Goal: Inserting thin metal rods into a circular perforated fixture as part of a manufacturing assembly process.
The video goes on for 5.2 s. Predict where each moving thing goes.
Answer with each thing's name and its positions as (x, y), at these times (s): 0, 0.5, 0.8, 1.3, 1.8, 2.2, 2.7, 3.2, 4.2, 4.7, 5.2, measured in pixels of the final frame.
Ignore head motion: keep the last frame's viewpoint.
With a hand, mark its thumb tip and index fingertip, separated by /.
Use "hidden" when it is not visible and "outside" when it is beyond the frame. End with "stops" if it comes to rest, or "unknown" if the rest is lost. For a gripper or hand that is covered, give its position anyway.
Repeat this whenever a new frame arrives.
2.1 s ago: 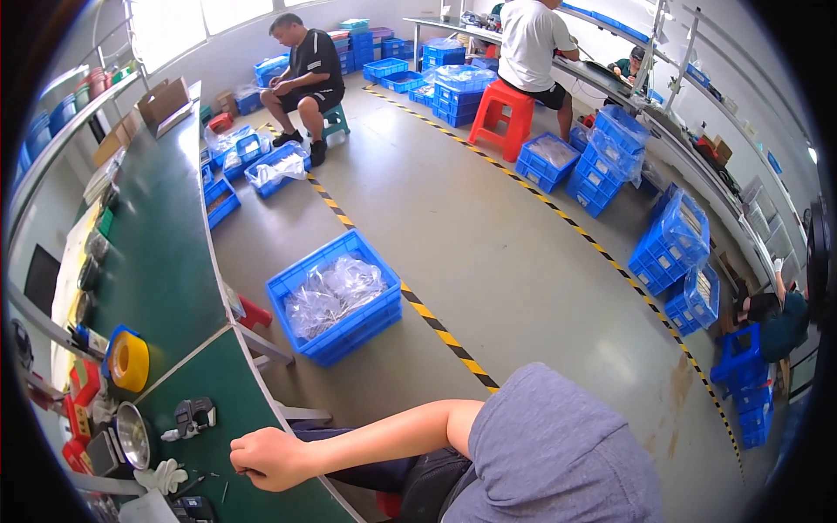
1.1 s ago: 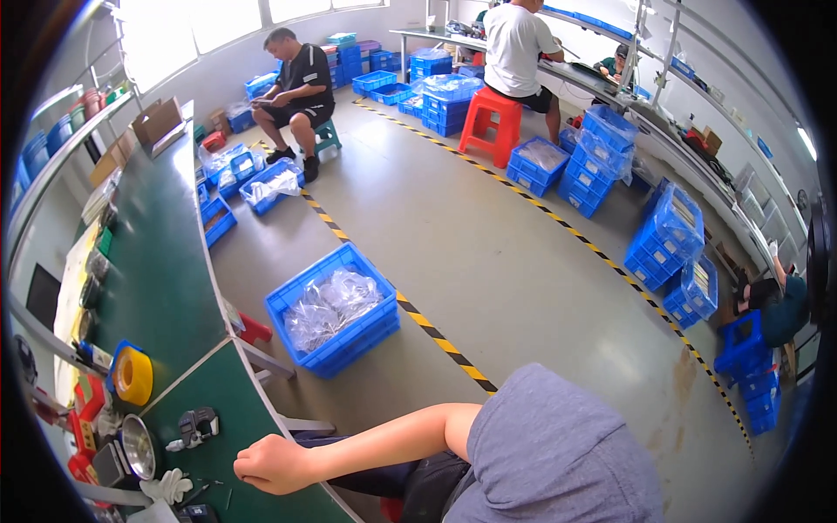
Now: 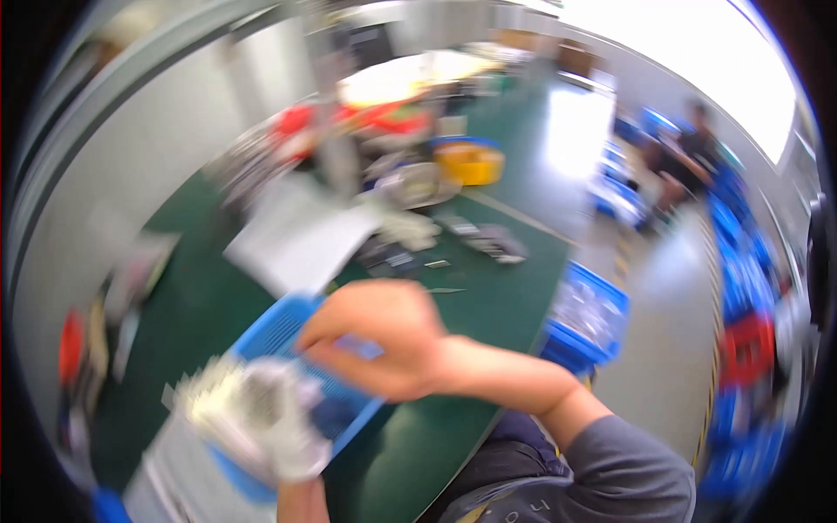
bundle of thin metal tubes: (265, 396) (323, 404) (321, 401) (325, 401) (327, 407) (329, 406) (324, 406) (331, 405) (326, 405) (331, 404) (323, 404)
small steel gauge pin: hidden (282, 358) (281, 364) (277, 373) (267, 372) (273, 381) (270, 376) (280, 378) (275, 374) (273, 379) (278, 382)
left hand: (298, 376)/(282, 376) (355, 379)/(326, 378) (354, 375)/(323, 370) (355, 378)/(326, 368) (357, 380)/(324, 365) (359, 384)/(325, 369) (353, 381)/(321, 364) (361, 384)/(327, 367) (356, 382)/(323, 370) (359, 380)/(329, 363) (351, 383)/(323, 368)
right hand: (315, 350)/(308, 343) (281, 357)/(276, 353) (281, 363)/(274, 358) (281, 372)/(273, 372) (270, 382)/(263, 377) (272, 384)/(264, 381) (273, 386)/(267, 381) (281, 392)/(274, 387) (280, 383)/(274, 379) (279, 388)/(272, 381) (287, 389)/(277, 384)

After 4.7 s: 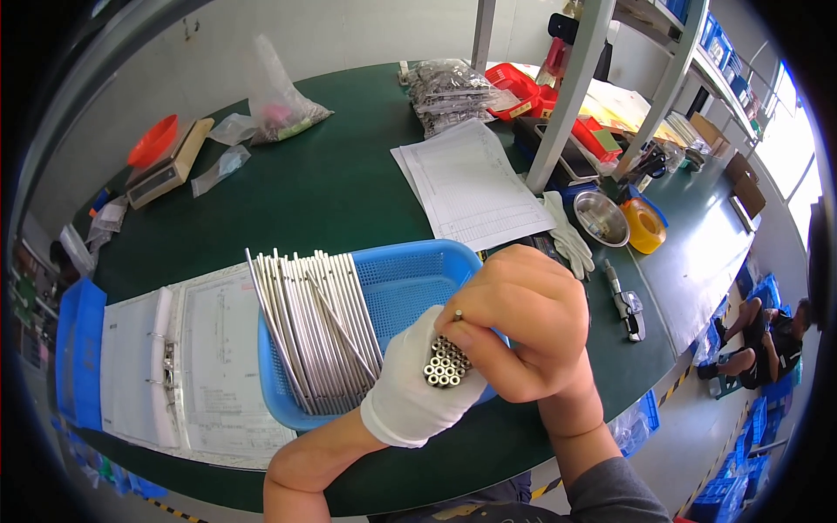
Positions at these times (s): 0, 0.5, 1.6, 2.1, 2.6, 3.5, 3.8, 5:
small steel gauge pin: (456, 319) (461, 325) (471, 313) (462, 315) (474, 332) (470, 317) (466, 323) (457, 312)
right hand: (453, 331)/(459, 321) (463, 337)/(461, 327) (478, 327)/(472, 318) (474, 317)/(461, 304) (476, 309)/(475, 303) (474, 326)/(468, 317) (473, 327)/(467, 317) (463, 316)/(456, 309)

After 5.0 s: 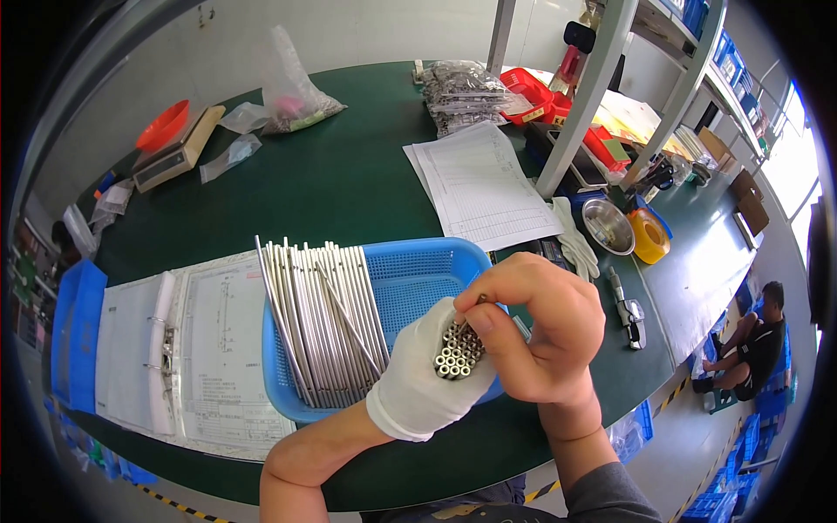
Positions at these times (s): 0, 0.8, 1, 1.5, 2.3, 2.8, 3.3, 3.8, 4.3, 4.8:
small steel gauge pin: (475, 309) (476, 310) (474, 309) (477, 306) (464, 306) (471, 317) (486, 323) (467, 321) (464, 311) (487, 313)
left hand: (500, 349)/(484, 324) (500, 354)/(486, 322) (500, 352)/(486, 318) (506, 353)/(491, 318) (505, 351)/(489, 315) (503, 352)/(486, 323) (504, 353)/(488, 325) (507, 348)/(498, 314) (506, 349)/(492, 311) (507, 340)/(486, 321)
right hand: (480, 314)/(475, 305) (479, 323)/(472, 314) (476, 320)/(469, 310) (475, 309)/(475, 297) (465, 315)/(463, 311) (465, 321)/(469, 322) (487, 334)/(489, 330) (482, 328)/(487, 321) (479, 318)/(480, 318) (497, 322)/(495, 324)

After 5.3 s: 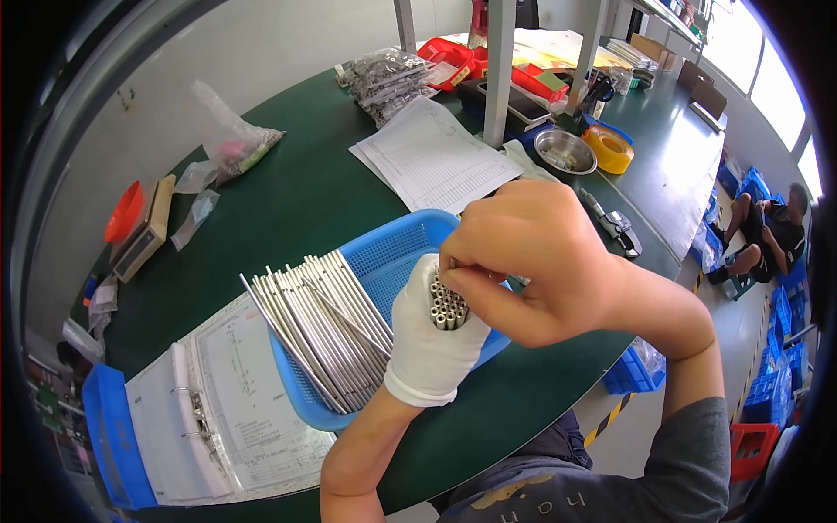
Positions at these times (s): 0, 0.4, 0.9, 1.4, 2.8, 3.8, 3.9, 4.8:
small steel gauge pin: (450, 268) (466, 254) (461, 256) (462, 257) (479, 251) (481, 256) (479, 256) (465, 264)
right hand: (466, 272)/(462, 269) (476, 260)/(475, 261) (475, 263)/(475, 263) (477, 262)/(476, 262) (484, 263)/(485, 261) (486, 269)/(482, 269) (489, 269)/(484, 269) (481, 275)/(477, 275)

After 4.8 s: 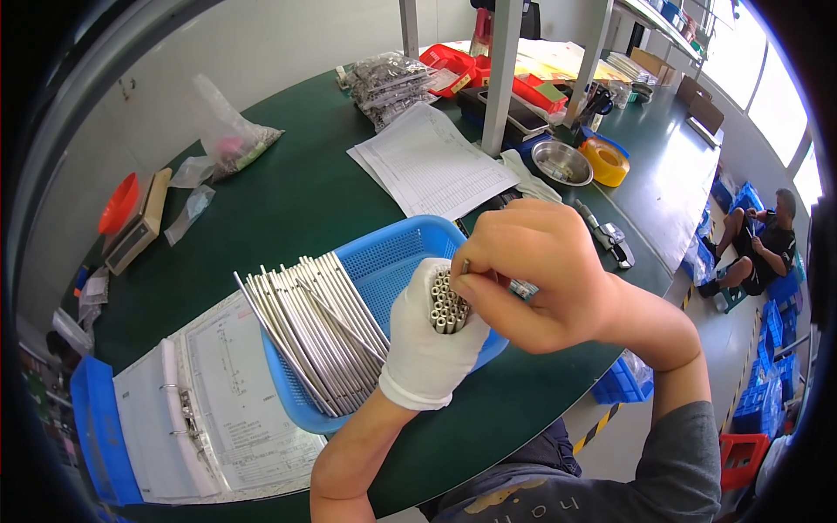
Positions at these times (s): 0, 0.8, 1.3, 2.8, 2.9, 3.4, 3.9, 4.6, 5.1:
right hand: (479, 281)/(475, 281) (466, 284)/(475, 281) (454, 287)/(466, 278) (445, 290)/(459, 285) (448, 284)/(457, 281) (452, 295)/(459, 289) (451, 295)/(453, 291) (466, 281)/(469, 284) (460, 292)/(458, 286)

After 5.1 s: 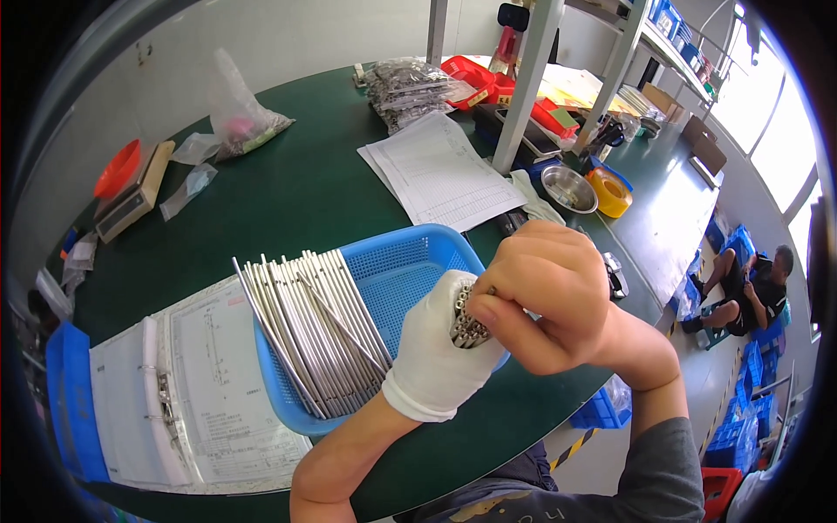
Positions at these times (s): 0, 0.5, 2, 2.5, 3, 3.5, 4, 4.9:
bundle of thin metal tubes: (469, 320) hidden (438, 337) (442, 334) (438, 337) (438, 332) stops
small steel gauge pin: (488, 294) hidden (471, 309) (473, 304) (464, 299) (475, 300) (477, 299) (480, 308)
left hand: (514, 321)/(487, 297) (615, 295)/(608, 276) (493, 325)/(480, 303) (495, 330)/(479, 304) (490, 329)/(470, 301) (492, 328)/(473, 303) (489, 325)/(469, 300) (492, 331)/(470, 301)
right hand: (483, 306)/(483, 300) (417, 325)/(448, 318) (477, 322)/(461, 299) (476, 317)/(475, 304) (471, 310)/(467, 304) (476, 309)/(476, 303) (486, 312)/(478, 306) (476, 321)/(479, 310)

